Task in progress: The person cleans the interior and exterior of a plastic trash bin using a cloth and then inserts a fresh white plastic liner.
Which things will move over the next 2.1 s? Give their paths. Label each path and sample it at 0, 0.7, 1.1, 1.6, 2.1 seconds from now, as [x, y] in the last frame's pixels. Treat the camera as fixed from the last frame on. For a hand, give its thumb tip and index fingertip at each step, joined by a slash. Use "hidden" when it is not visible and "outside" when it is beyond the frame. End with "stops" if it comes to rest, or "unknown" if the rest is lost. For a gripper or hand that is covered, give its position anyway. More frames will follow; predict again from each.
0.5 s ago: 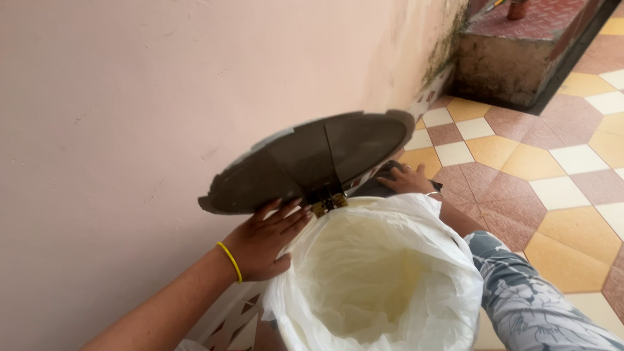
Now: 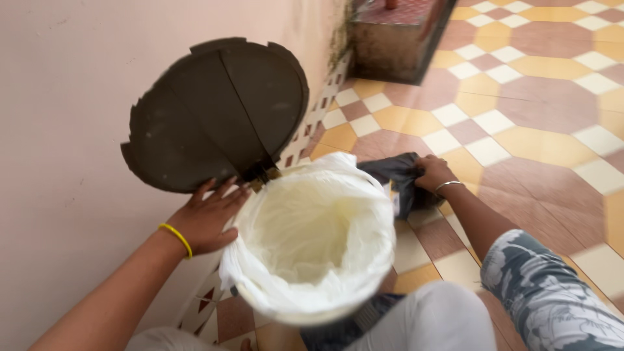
black plastic bag: [402, 182] [416, 221] [413, 221] [415, 224] [414, 226]
dark round bin lid: [215, 115] [239, 122] [234, 118] [220, 105] [223, 105]
left hand: [234, 232]/[248, 190] [229, 221]/[243, 186] [231, 222]/[244, 186] [236, 216]/[244, 175] [240, 209]/[242, 171]
right hand: [418, 181]/[413, 166] [435, 218]/[433, 217] [442, 234]/[434, 206] [432, 196]/[431, 194] [420, 198]/[426, 189]

